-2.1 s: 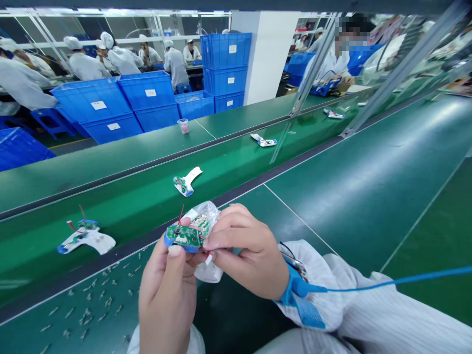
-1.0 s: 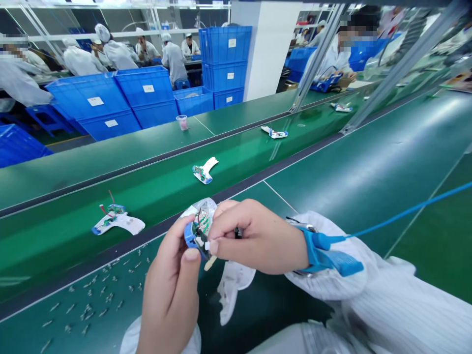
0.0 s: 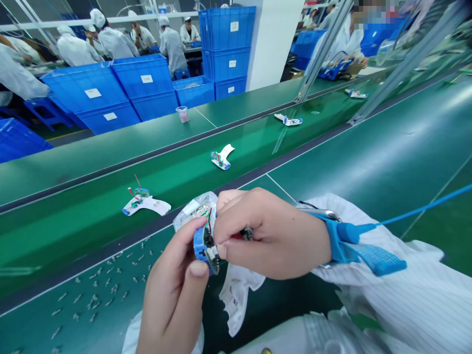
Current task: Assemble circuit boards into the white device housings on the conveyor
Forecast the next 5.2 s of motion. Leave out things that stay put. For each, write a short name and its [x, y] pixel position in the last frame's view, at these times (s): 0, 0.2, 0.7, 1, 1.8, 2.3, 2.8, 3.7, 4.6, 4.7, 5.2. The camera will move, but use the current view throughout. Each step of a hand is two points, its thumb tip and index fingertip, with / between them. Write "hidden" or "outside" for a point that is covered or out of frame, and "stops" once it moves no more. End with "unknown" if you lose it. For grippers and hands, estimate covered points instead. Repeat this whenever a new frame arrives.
white device housing with circuit board: [229, 270] [228, 270] [230, 268] [233, 275] [235, 274] [306, 97] [373, 119] stops
white device housing with circuit board: [221, 157] [221, 157] [221, 157] [221, 157] [221, 157] [221, 157] [271, 129] hidden hidden hidden [284, 275]
white device housing with circuit board: [145, 204] [145, 204] [145, 204] [145, 204] [145, 204] [145, 204] [145, 204] [257, 175] [207, 334] [197, 345] [183, 290]
left hand: [200, 248]/[200, 220] [202, 247]/[201, 219] [207, 251]/[208, 217] [212, 263]/[214, 221] [225, 255]/[211, 228] unknown
right hand: [223, 238]/[246, 262] [224, 238]/[251, 262] [226, 238]/[257, 251] [232, 246]/[263, 250] [232, 247]/[254, 266] [271, 131]/[275, 130] [257, 148]/[259, 145] unknown

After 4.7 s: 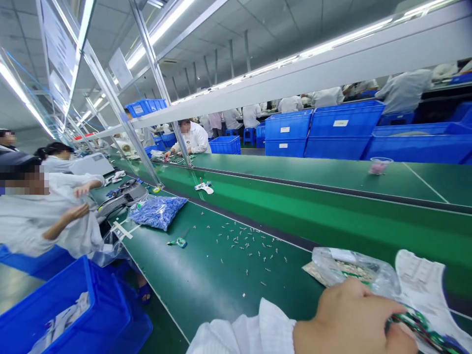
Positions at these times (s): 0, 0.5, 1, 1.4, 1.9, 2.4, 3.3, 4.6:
white device housing with circuit board: [423, 307] [409, 265] [430, 270] [419, 283] [461, 352] [439, 314] [454, 336] outside
left hand: [413, 341]/[409, 317] [372, 287]/[357, 254] [358, 259]/[350, 261] [391, 294]/[372, 300] outside/[402, 339] [381, 313]/[367, 284] [371, 337]/[381, 311] [399, 335]/[377, 280]

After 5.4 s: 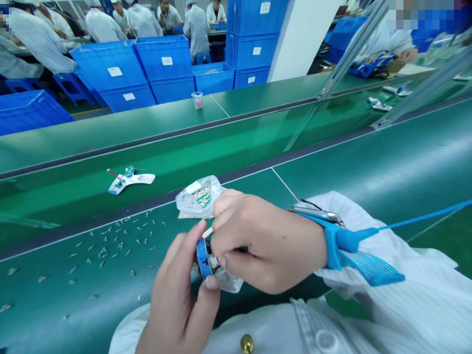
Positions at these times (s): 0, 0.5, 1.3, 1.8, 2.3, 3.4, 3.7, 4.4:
white device housing with circuit board: [131, 180] [131, 180] [131, 180] [147, 172] [197, 276] [194, 249] [193, 243] [193, 235]
left hand: [212, 267]/[207, 222] [220, 257]/[213, 223] [227, 269]/[232, 244] [136, 218]/[143, 220] [182, 249]/[202, 230] [208, 238]/[189, 240] [200, 234]/[181, 234] [194, 227]/[185, 229]
right hand: [223, 252]/[250, 262] [227, 249]/[247, 265] [179, 167]/[181, 162] [193, 181]/[187, 174] [244, 256]/[225, 242] [203, 218]/[203, 222] [198, 238]/[195, 241] [200, 231]/[194, 236]

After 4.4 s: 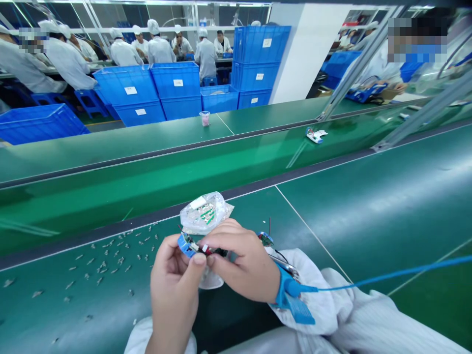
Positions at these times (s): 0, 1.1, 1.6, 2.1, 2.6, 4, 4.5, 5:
white device housing with circuit board: [266, 242] [266, 242] [266, 242] [266, 242] [266, 242] [258, 281] [260, 287] [228, 266]
white device housing with circuit board: [207, 261] [222, 268] [234, 287] [231, 285] [243, 180] [283, 159] stops
left hand: [201, 247]/[191, 248] [216, 258]/[203, 234] [214, 271]/[208, 235] [230, 282]/[218, 244] [229, 271]/[211, 226] [239, 262]/[239, 240] [238, 274]/[248, 256] [212, 261]/[217, 246]
right hand: [206, 251]/[200, 256] [219, 247]/[230, 267] [229, 256]/[253, 274] [237, 269]/[265, 273] [254, 159]/[250, 165] [280, 299]/[263, 279] [288, 300]/[263, 297] [243, 230]/[238, 231]

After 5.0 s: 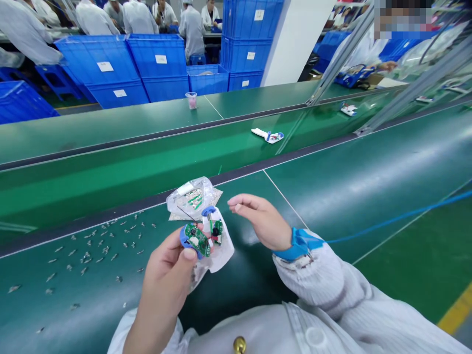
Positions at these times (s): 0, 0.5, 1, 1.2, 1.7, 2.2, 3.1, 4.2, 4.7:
white device housing with circuit board: [209, 246] [206, 247] [203, 257] [203, 254] [207, 256] [212, 258] [214, 266] [275, 132] [275, 132]
left hand: [195, 243]/[201, 228] [210, 255]/[207, 246] [186, 240]/[193, 236] [187, 237]/[193, 231] [186, 240]/[195, 230] [199, 246]/[198, 226] [209, 264]/[203, 226] [230, 293]/[231, 267] [233, 300]/[237, 279]
right hand: [228, 212]/[224, 213] [196, 251]/[212, 261] [202, 246]/[199, 249] [201, 249]/[208, 252] [209, 233]/[209, 244] [213, 233]/[227, 253] [221, 252]/[239, 270] [254, 194]/[254, 193] [246, 203]/[248, 199]

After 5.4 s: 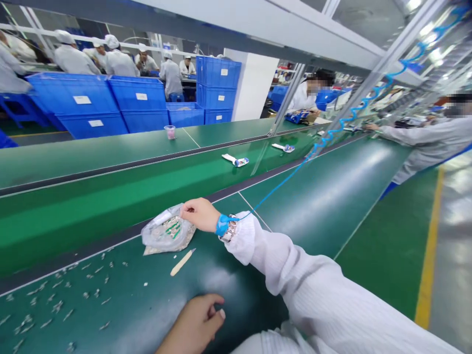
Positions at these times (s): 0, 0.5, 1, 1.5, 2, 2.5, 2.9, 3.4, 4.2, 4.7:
flat wooden stick: [182, 262] [182, 262] [182, 262] [182, 262] [182, 262] [182, 262] [182, 262] [188, 263] [222, 249] [221, 249]
left hand: [224, 312]/[227, 307] [222, 305]/[226, 299] [224, 300]/[224, 296] [222, 297]/[222, 294] [222, 296]/[223, 293] [220, 294]/[221, 294] [221, 296]/[219, 306] [230, 320]/[222, 331] [150, 287]/[145, 288] [176, 264]/[171, 263]
right hand: [182, 213]/[184, 219] [186, 216]/[183, 221] [183, 214]/[186, 218] [179, 221]/[183, 220] [180, 216]/[184, 219] [190, 263]/[188, 266] [187, 284]/[193, 276] [192, 277]/[180, 271] [221, 254]/[215, 253] [220, 254]/[214, 254]

